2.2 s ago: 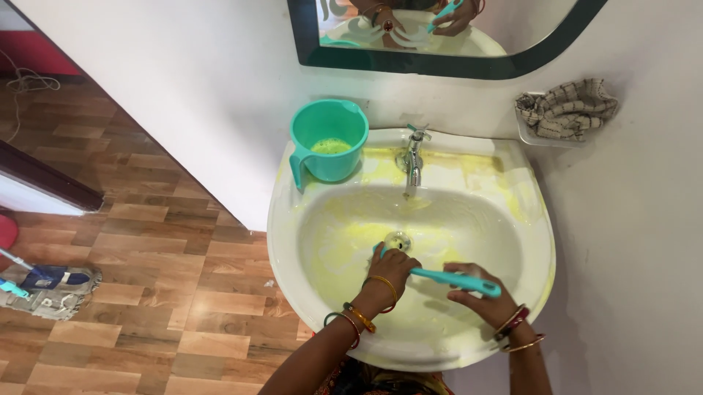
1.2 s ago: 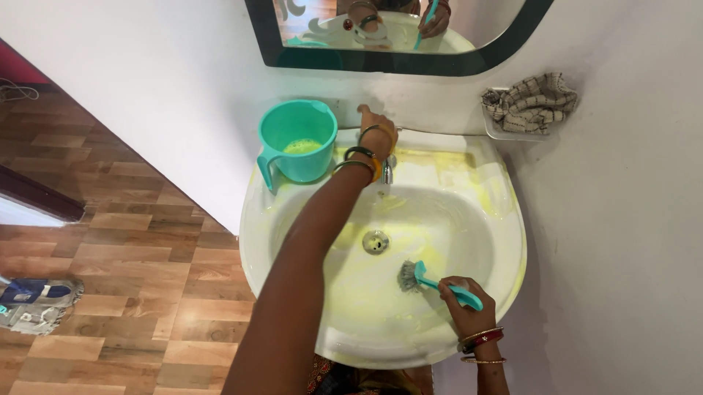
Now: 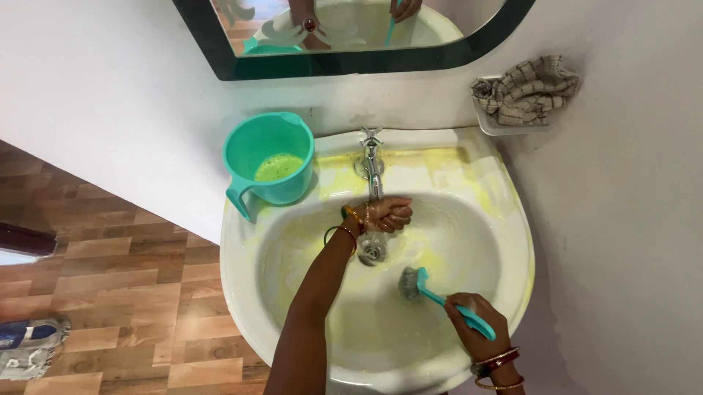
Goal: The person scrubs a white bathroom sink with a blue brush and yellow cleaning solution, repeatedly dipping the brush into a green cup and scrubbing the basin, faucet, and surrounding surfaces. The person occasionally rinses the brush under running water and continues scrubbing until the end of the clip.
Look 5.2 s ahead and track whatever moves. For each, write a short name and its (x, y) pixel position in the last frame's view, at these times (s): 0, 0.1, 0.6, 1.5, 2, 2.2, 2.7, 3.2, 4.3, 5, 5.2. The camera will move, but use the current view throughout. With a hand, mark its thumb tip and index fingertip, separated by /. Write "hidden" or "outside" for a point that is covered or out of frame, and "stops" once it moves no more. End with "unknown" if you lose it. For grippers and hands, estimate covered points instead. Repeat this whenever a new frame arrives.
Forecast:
turquoise scrub brush: (447, 304) (449, 304) (446, 305) (455, 305) (454, 302) (454, 303) (451, 299) (459, 309) (460, 197) (439, 192) (422, 191)
left hand: (411, 198)/(393, 212) (415, 203)/(401, 216) (380, 203)/(391, 208) (445, 215)/(438, 234) (407, 203)/(398, 214) (387, 198)/(386, 209) (404, 135)/(379, 117) (378, 147)/(390, 140) (345, 237)/(339, 223) (363, 239)/(356, 221) (395, 236)/(377, 200)
right hand: (447, 304)/(451, 300) (447, 304)/(451, 300) (445, 306)/(450, 299) (455, 305)/(460, 301) (453, 302)/(459, 297) (451, 302)/(457, 297) (451, 298)/(455, 293) (456, 305)/(460, 301) (472, 157)/(470, 164) (460, 173)/(459, 176) (433, 186)/(428, 196)

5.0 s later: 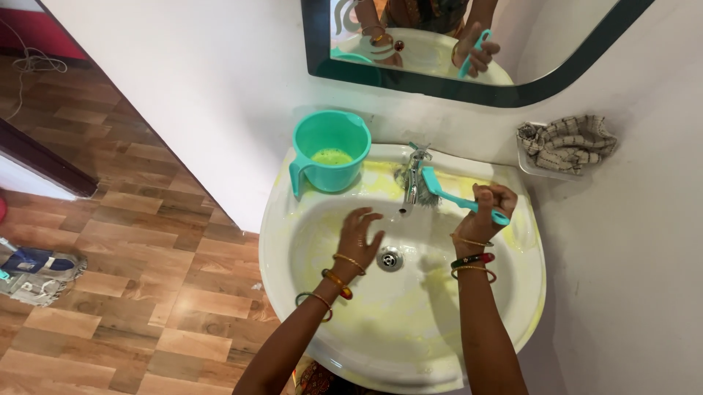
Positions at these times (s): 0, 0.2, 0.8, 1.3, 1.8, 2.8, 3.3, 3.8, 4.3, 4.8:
turquoise scrub brush: (464, 203) (447, 200) (462, 196) (467, 197) (499, 203) (459, 192) (449, 189) (441, 189) (468, 190) (442, 196)
left hand: (383, 234)/(380, 216) (412, 239)/(404, 202) (407, 240)/(411, 201) (404, 237)/(412, 202) (404, 232)/(414, 199) (396, 231)/(411, 197) (395, 233)/(412, 196) (403, 232)/(410, 203) (403, 215)/(403, 197) (398, 212)/(401, 197)
right hand: (487, 190)/(485, 193) (459, 197)/(452, 206) (482, 183)/(473, 203) (462, 196)/(458, 203) (516, 197)/(506, 210) (481, 185)/(474, 204) (452, 186)/(446, 204) (457, 184)/(449, 202) (477, 183)/(469, 202) (472, 191)/(461, 208)

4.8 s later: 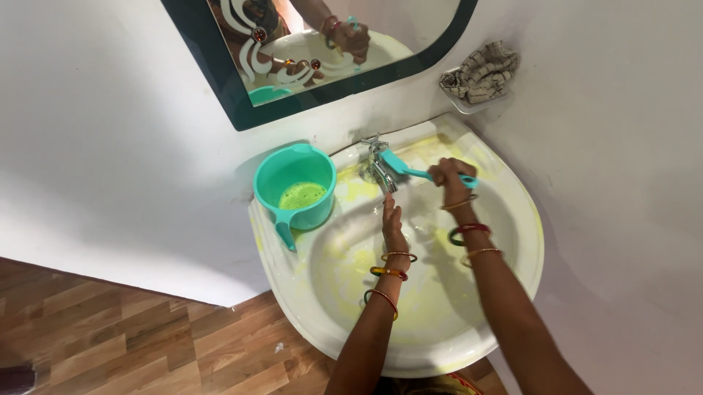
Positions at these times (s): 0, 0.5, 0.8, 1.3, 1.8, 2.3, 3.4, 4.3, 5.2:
turquoise scrub brush: (427, 174) (457, 176) (460, 154) (477, 153) (489, 154) (488, 166) (436, 187) (436, 202) (366, 192)
green plastic mug: (294, 188) (294, 188) (294, 188) (294, 188) (294, 188) (294, 188) (294, 188) (309, 185) (253, 299)
left hand: (397, 208)/(388, 193) (405, 211)/(389, 193) (414, 217)/(393, 195) (420, 219)/(399, 195) (418, 222)/(400, 194) (415, 222)/(395, 194) (402, 217)/(385, 196) (302, 218)/(301, 223) (219, 360)/(225, 355)
right hand: (450, 157)/(449, 175) (465, 167)/(463, 183) (472, 141)/(466, 155) (496, 136)/(491, 154) (501, 140)/(501, 159) (502, 148)/(503, 168) (450, 172)/(454, 192) (464, 192)/(455, 208) (376, 184)/(380, 202)

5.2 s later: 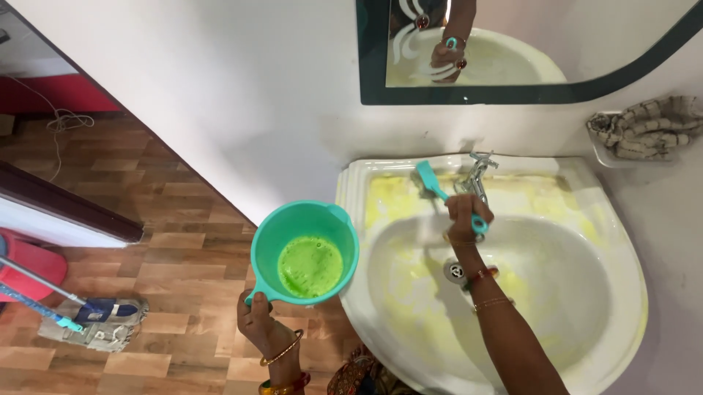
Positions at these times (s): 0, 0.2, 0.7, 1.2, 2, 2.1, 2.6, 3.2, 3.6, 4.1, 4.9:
turquoise scrub brush: (450, 201) (407, 206) (401, 207) (420, 199) (348, 172) (347, 164) (340, 185) (361, 230) (385, 196) (419, 164) (399, 188)
green plastic mug: (304, 253) (308, 254) (325, 240) (297, 227) (258, 279) (252, 284) (242, 283) (250, 283) (261, 275) (260, 275) (277, 274)
left hand: (260, 293)/(266, 291) (259, 292)/(267, 292) (273, 272)/(281, 274) (250, 269)/(259, 265) (215, 327)/(227, 320) (209, 333)/(222, 327) (204, 331)/(214, 329) (211, 326)/(222, 328) (221, 317)/(232, 315) (223, 319)/(230, 317) (236, 308)/(243, 310)
right hand: (464, 197)/(461, 216) (432, 197)/(431, 217) (419, 199)/(417, 220) (443, 187)/(439, 206) (335, 145)/(350, 160) (328, 138)/(343, 154) (313, 169)/(332, 181) (353, 215)/(367, 229) (417, 166)/(418, 186) (461, 147)/(453, 168) (416, 187)/(413, 203)

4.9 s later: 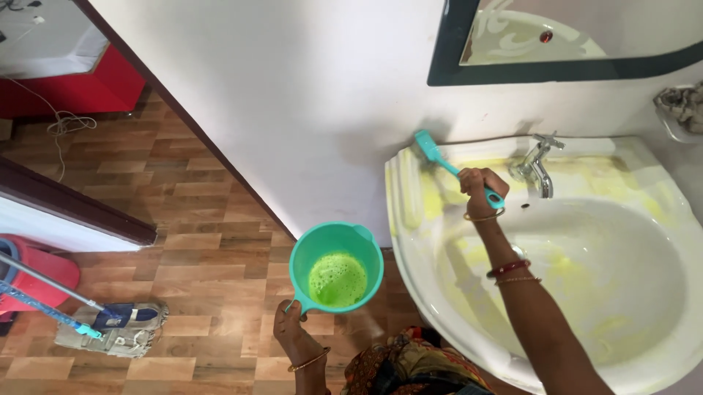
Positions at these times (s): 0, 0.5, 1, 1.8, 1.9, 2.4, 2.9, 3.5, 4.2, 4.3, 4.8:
turquoise scrub brush: (458, 172) (434, 200) (457, 183) (500, 214) (545, 204) (536, 230) (515, 253) (564, 306) (562, 357) (634, 349) (575, 336)
green plastic mug: (336, 268) (342, 258) (356, 247) (438, 163) (446, 154) (453, 152) (440, 162) stops
left hand: (295, 304)/(301, 306) (300, 293)/(304, 292) (308, 280)/(312, 281) (382, 179)/(387, 192) (392, 168)/(395, 181) (404, 155)/(410, 164) (382, 192)/(371, 178) (376, 268)/(374, 252) (416, 291)/(395, 255) (416, 291)/(395, 255) (421, 287)/(401, 253)
right hand: (478, 170)/(473, 187) (428, 215)/(432, 221) (473, 182)/(468, 196) (538, 203)/(532, 222) (564, 200)/(555, 219) (526, 246)/(527, 246) (509, 273)/(511, 265) (546, 313)/(547, 313) (584, 361)/(578, 356) (625, 358)/(626, 357) (602, 366)/(580, 336)

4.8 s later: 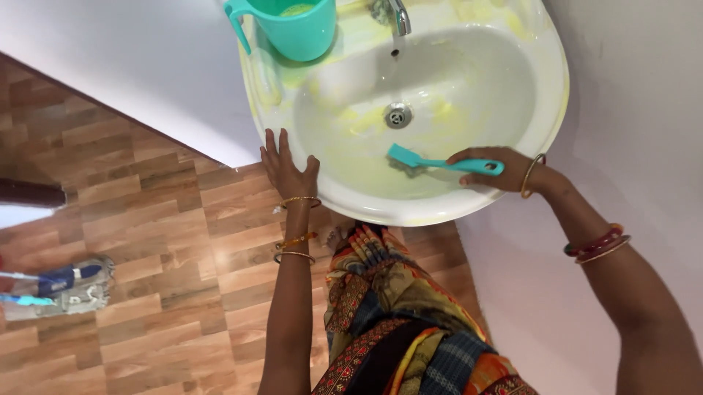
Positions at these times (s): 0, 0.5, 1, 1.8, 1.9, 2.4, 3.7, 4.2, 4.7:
turquoise scrub brush: (445, 163) (417, 138) (421, 141) (434, 160) (450, 150) (417, 167) (349, 142) (383, 109) (397, 105)
left hand: (313, 161)/(283, 130) (317, 154)/(302, 134) (295, 156)/(294, 144) (276, 154)/(284, 147) (276, 154)/(284, 147) (274, 154)/(283, 146) (288, 154)/(284, 146) (300, 161)/(284, 148) (301, 161)/(286, 149)
right hand: (465, 181)/(449, 163) (444, 121)/(443, 113) (395, 121)/(400, 99) (402, 191)/(385, 180) (413, 190)/(396, 182) (391, 192)/(377, 181) (318, 134)/(317, 108) (359, 93)/(361, 71) (361, 114)/(340, 107)

